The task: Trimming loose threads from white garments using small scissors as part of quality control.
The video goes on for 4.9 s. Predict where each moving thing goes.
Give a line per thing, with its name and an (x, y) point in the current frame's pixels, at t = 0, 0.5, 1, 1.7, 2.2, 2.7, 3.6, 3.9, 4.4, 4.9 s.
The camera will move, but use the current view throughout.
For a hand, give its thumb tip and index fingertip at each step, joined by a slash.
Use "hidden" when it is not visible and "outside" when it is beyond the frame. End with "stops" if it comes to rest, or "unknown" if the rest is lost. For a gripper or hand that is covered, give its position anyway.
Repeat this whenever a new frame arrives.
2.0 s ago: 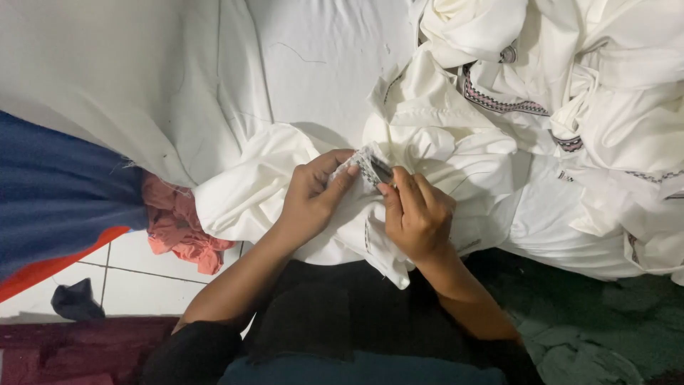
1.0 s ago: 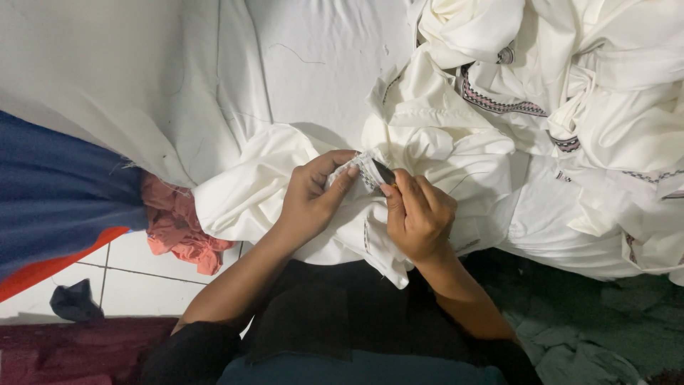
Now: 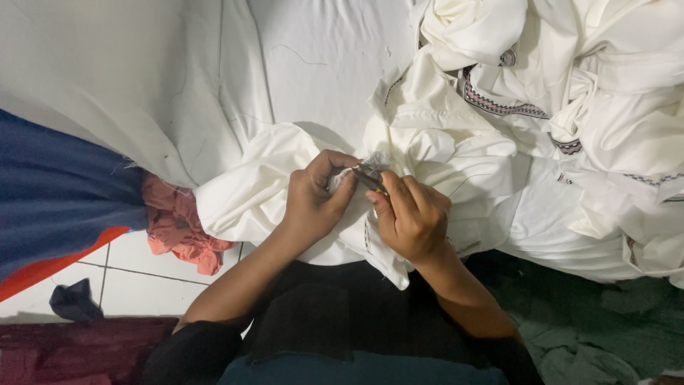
yellow-handled thread snips: (376, 185) (387, 186) (392, 179) (396, 183) (393, 186) (408, 187) (469, 176) (475, 197) (403, 181) (384, 188)
white garment with embroidered trim: (358, 197) (358, 196) (359, 194) (360, 197) (357, 199) (360, 195) (372, 194) stops
left hand: (353, 174)/(355, 167) (351, 166)/(357, 145) (337, 160)/(345, 132) (365, 172)/(361, 157) (368, 177)/(362, 170) (339, 157)/(339, 152) (367, 176)/(373, 160) (358, 177)/(364, 158) (359, 173)/(365, 157) (361, 169)/(364, 158)
right hand: (368, 194)/(381, 174) (377, 193)/(382, 178) (403, 188)/(388, 201) (373, 180)/(383, 178) (369, 184)/(380, 182) (391, 184)/(399, 179) (454, 163)/(464, 169) (458, 184)/(475, 180) (402, 190)/(401, 175) (383, 202)/(385, 197)

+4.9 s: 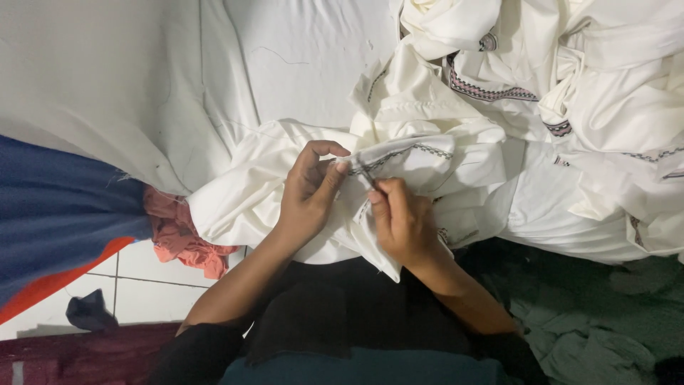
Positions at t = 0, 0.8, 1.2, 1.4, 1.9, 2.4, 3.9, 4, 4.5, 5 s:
yellow-handled thread snips: (371, 182) (412, 172) (399, 179) (400, 178) (395, 179) (394, 181) (388, 172) (389, 172) (397, 174) (397, 172)
left hand: (345, 164)/(347, 153) (276, 119)/(276, 101) (374, 176)/(367, 167) (372, 175)/(368, 170) (376, 175)/(371, 168) (364, 166)/(366, 157) (354, 162)/(367, 162) stops
right hand: (371, 196)/(373, 191) (394, 169)/(397, 165) (382, 166)/(394, 161) (389, 159)/(391, 167) (379, 163)/(387, 166) (392, 187)/(394, 165) (374, 178)/(391, 164) (375, 181)/(392, 167) (383, 179)/(398, 168) (387, 178)/(400, 166)

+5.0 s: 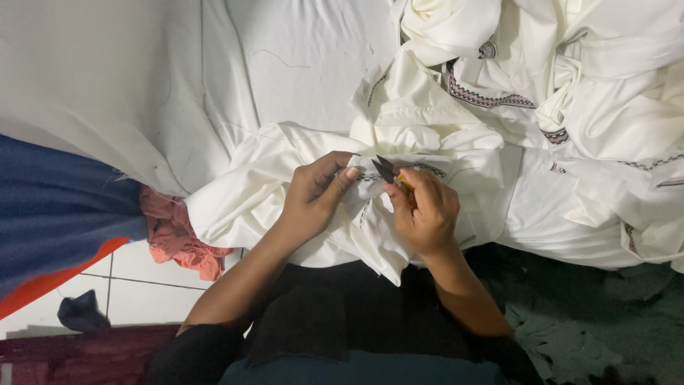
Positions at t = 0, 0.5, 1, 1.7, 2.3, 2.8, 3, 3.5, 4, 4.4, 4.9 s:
yellow-handled thread snips: (395, 179) (406, 182) (410, 184) (421, 181) (425, 176) (403, 202) (386, 213) (388, 212) (389, 212) (442, 187) (445, 218)
left hand: (354, 168)/(366, 166) (361, 175)/(370, 175) (347, 157)/(356, 163) (366, 185)/(359, 167) (351, 158)/(355, 162) (370, 170)/(366, 166) (371, 171)/(369, 170) (371, 175)/(373, 173) (371, 175)/(370, 171) (332, 161)/(333, 155) (329, 171)/(344, 142)
right hand: (386, 185)/(399, 173) (386, 186)/(404, 165) (388, 179)/(392, 183) (397, 173)/(396, 177) (403, 170)/(406, 171) (412, 206)/(389, 195) (400, 203)/(368, 210) (397, 200)/(366, 209) (399, 204)/(376, 214) (445, 194)/(431, 182) (420, 221)/(419, 231)

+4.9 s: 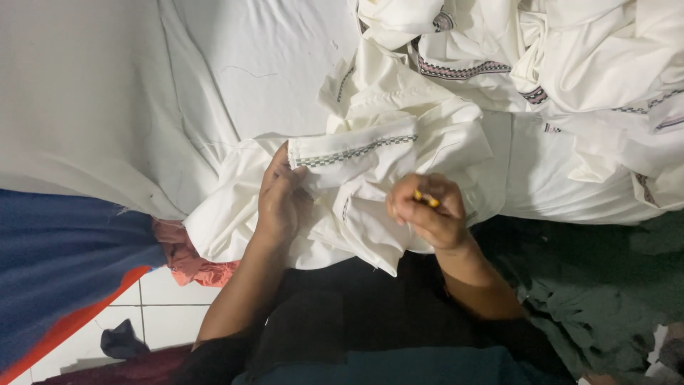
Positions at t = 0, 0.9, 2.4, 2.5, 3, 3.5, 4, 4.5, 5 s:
yellow-handled thread snips: (424, 198) (449, 191) (383, 170) (382, 171) (380, 171) (389, 182) (475, 191) (424, 140) (399, 134)
left hand: (303, 171)/(314, 140) (305, 165)/(309, 154) (338, 158)/(330, 150) (339, 156)/(331, 148) (338, 158)/(331, 149) (342, 166)/(334, 158) (314, 153)/(305, 143) (303, 157)/(294, 145) (321, 220)/(328, 205)
right hand: (399, 205)/(401, 215) (420, 183)/(425, 198) (375, 175)/(384, 161) (375, 176)/(385, 162) (373, 175)/(382, 162) (358, 176)/(376, 160) (455, 183)/(449, 192) (402, 156)/(399, 129) (377, 152)/(374, 150)

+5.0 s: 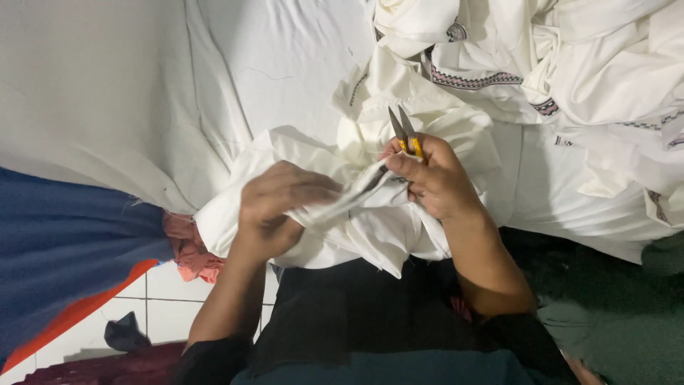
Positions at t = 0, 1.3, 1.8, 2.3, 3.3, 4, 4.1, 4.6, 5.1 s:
yellow-handled thread snips: (408, 139) (435, 184) (384, 186) (386, 178) (387, 173) (379, 180) (378, 180) stops
left hand: (328, 217)/(336, 203) (335, 164)/(327, 152) (346, 174)/(343, 175) (351, 184)/(340, 166) (349, 174)/(354, 168) (339, 165)/(343, 163) (339, 165)/(343, 163) (341, 168)/(347, 152) (346, 169)/(343, 157)
right hand: (386, 156)/(384, 155) (404, 184)/(405, 186) (384, 166)/(370, 158) (366, 174)/(366, 173) (366, 156)/(368, 161) (370, 186)/(379, 170) (369, 186)/(378, 169) (370, 189)/(376, 171) (371, 191)/(379, 177)

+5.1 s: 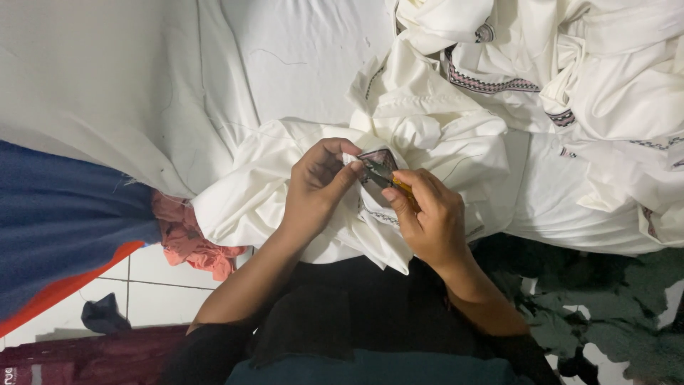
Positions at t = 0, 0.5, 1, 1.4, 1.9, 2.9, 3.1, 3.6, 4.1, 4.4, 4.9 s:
yellow-handled thread snips: (392, 183) (387, 185) (384, 180) (383, 179) (383, 180) (391, 173) (392, 172) (392, 180) (395, 180) (392, 179) (406, 176)
left hand: (363, 164)/(360, 151) (359, 168)/(360, 155) (358, 170)/(361, 157) (359, 168)/(362, 155) (352, 157)/(356, 157) (334, 154)/(338, 158) (294, 140)/(301, 145) (367, 169)/(370, 154) (361, 175)/(342, 150) (362, 167)/(358, 167) (307, 146)/(313, 158)
right hand: (387, 189)/(395, 175) (382, 191)/(391, 181) (377, 188)/(386, 178) (377, 186)/(386, 178) (375, 186)/(385, 175) (390, 179)/(395, 171) (392, 178)/(397, 169) (390, 187)/(393, 176) (394, 185)/(397, 175) (392, 184)/(396, 174) (406, 184)/(405, 175)

